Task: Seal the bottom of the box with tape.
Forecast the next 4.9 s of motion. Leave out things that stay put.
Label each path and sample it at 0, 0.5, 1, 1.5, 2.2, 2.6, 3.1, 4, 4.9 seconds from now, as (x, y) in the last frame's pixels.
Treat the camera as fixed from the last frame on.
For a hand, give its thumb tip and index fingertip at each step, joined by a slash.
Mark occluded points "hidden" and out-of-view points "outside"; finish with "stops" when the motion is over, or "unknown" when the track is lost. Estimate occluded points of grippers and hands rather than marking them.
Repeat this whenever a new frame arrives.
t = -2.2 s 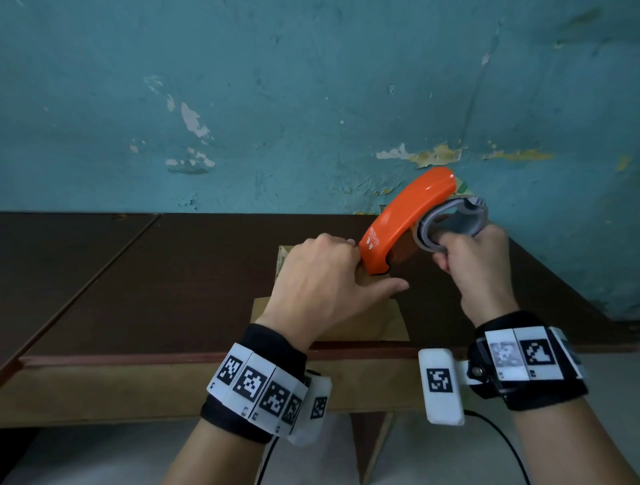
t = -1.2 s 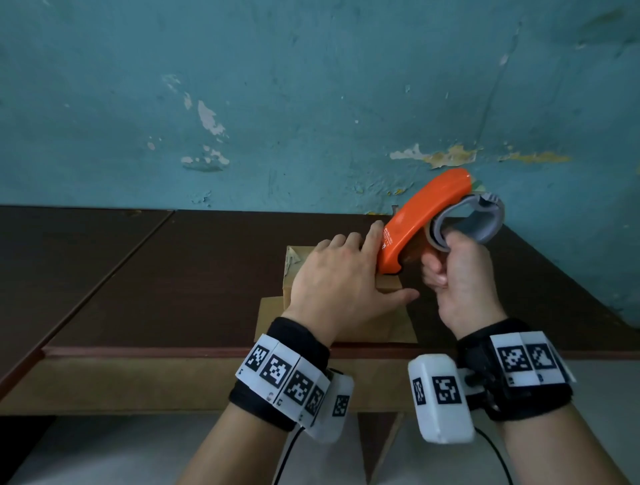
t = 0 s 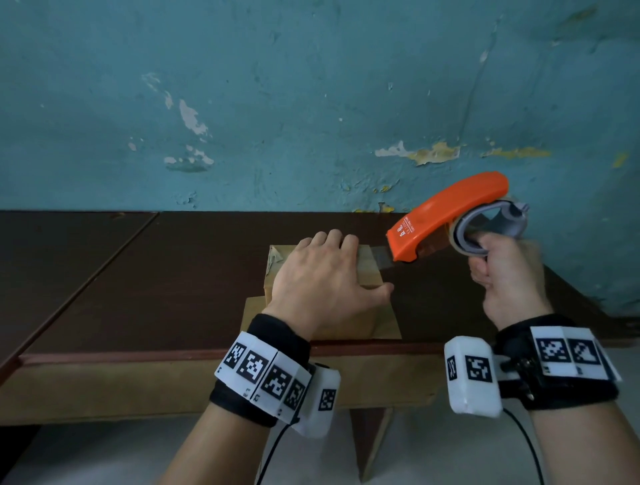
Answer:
orange tape dispenser with tape roll: (460, 217) (449, 230) (449, 225) (453, 225) (457, 226) (458, 227) (467, 231) (469, 229) (435, 236)
left hand: (389, 282)/(351, 252) (390, 284)/(352, 249) (391, 284)/(388, 226) (390, 284)/(361, 232) (389, 284)/(359, 242) (389, 284)/(359, 243) (390, 284)/(361, 243) (392, 286)/(368, 214) (390, 287)/(391, 233)
right hand: (472, 231)/(476, 234) (462, 247)/(459, 242) (460, 220)/(449, 234) (454, 245)/(457, 241) (459, 247)/(461, 247) (463, 248)/(464, 245) (478, 252)/(477, 247) (483, 250)/(484, 240) (431, 238)/(428, 252)

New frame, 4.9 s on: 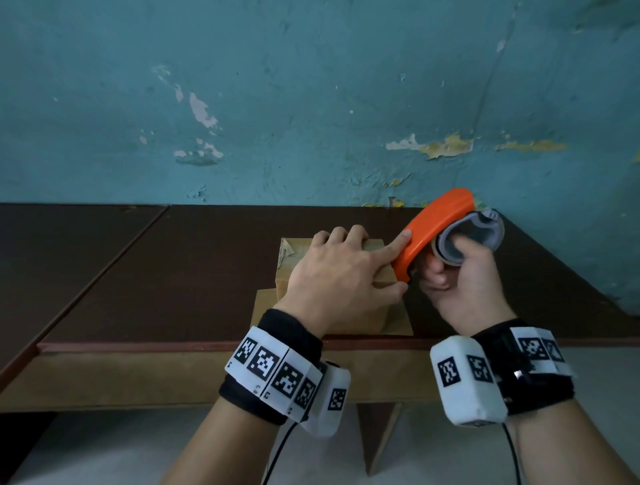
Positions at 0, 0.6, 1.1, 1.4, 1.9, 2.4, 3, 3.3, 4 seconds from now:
orange tape dispenser with tape roll: (450, 230) (481, 223) (492, 224) (490, 228) (460, 236) (444, 237) stops
left hand: (404, 281)/(404, 226) (404, 279)/(379, 228) (403, 279)/(376, 233) (403, 280)/(378, 234) (405, 282)/(374, 234) (406, 303)/(377, 234) stops
right hand: (446, 232)/(443, 246) (478, 240)/(489, 243) (491, 247)/(505, 248) (493, 253)/(503, 252) (468, 251)/(466, 238) (449, 252)/(448, 242) (443, 250)/(440, 243) (442, 251)/(439, 246) (446, 256)/(441, 249)

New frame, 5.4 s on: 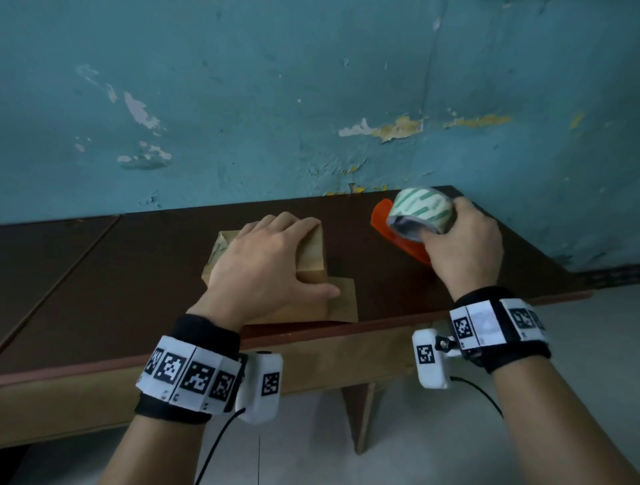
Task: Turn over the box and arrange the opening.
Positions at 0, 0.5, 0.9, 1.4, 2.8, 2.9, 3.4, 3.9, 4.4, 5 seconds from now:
small brown cardboard box: (275, 275) (272, 274) (271, 273) (268, 273) (235, 236) (232, 216) (279, 234) (306, 268) (310, 268) (308, 263)
orange tape dispenser with tape roll: (413, 223) (396, 241) (394, 247) stops
left hand: (341, 288)/(318, 218) (336, 291)/(317, 218) (335, 298)/(316, 221) (323, 299)/(307, 214) (303, 252)/(261, 182) (290, 229)/(228, 163) (210, 215)/(226, 226) (238, 250)/(260, 260) (257, 226)/(262, 247) (246, 241)/(269, 232)
right hand: (422, 227)/(443, 212) (397, 251)/(415, 224) (324, 228)/(312, 222) (315, 255)/(302, 249) (345, 234)/(337, 227) (354, 226)/(344, 220) (353, 207)/(322, 215) (352, 205)/(332, 204) (355, 209)/(340, 208) (348, 207)/(332, 217)

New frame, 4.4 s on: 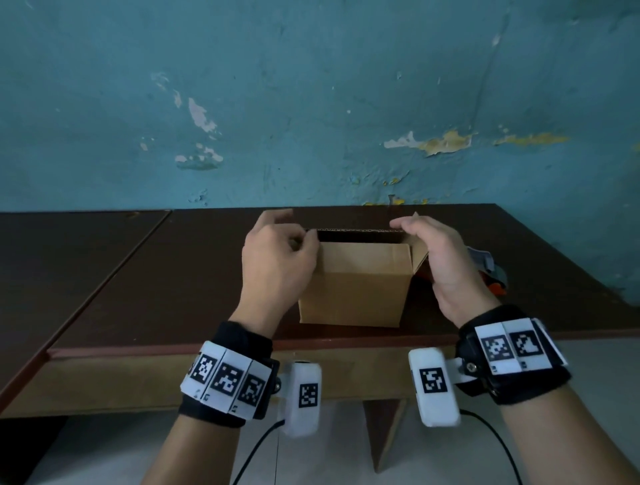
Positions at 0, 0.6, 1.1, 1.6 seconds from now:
left hand: (309, 231)/(312, 252) (303, 245)/(321, 238) (298, 208)/(293, 191) (211, 201)/(274, 191)
right hand: (406, 222)/(389, 220) (401, 220)/(382, 228) (398, 207)/(386, 210) (419, 194)/(394, 205)

